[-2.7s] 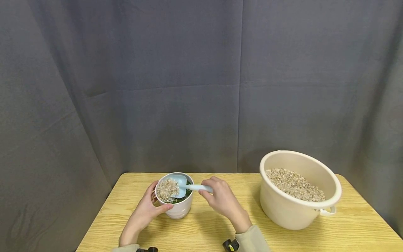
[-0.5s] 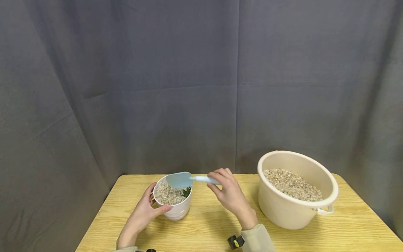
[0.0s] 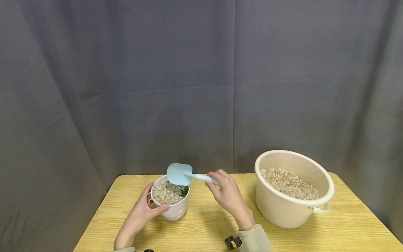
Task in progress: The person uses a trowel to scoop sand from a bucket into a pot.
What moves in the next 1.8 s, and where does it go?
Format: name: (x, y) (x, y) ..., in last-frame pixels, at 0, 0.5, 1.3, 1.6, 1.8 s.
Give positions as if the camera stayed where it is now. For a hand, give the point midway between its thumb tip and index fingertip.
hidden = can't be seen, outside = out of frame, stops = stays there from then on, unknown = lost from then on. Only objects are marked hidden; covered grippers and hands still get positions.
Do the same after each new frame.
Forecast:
light blue plastic trowel: (191, 175) (187, 179) (205, 177) (221, 178) (232, 180)
left hand: (165, 189) (165, 189) (163, 188) (163, 181) (173, 179)
right hand: (206, 176) (202, 179) (219, 179) (236, 180) (247, 181)

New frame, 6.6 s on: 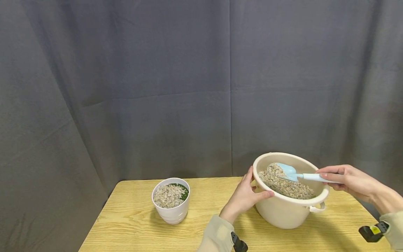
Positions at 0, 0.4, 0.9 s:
light blue plastic trowel: (296, 176) (294, 171) (276, 165)
left hand: (260, 174) (261, 175) (244, 174)
right hand: (311, 173) (309, 171) (292, 166)

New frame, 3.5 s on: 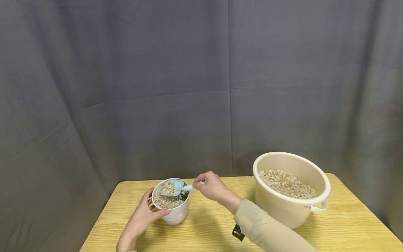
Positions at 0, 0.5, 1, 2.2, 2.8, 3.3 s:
light blue plastic trowel: (183, 188) (183, 185) (185, 182) (189, 178) (188, 175) (190, 174)
right hand: (195, 182) (193, 178) (194, 175) (198, 176) (201, 173) (201, 172)

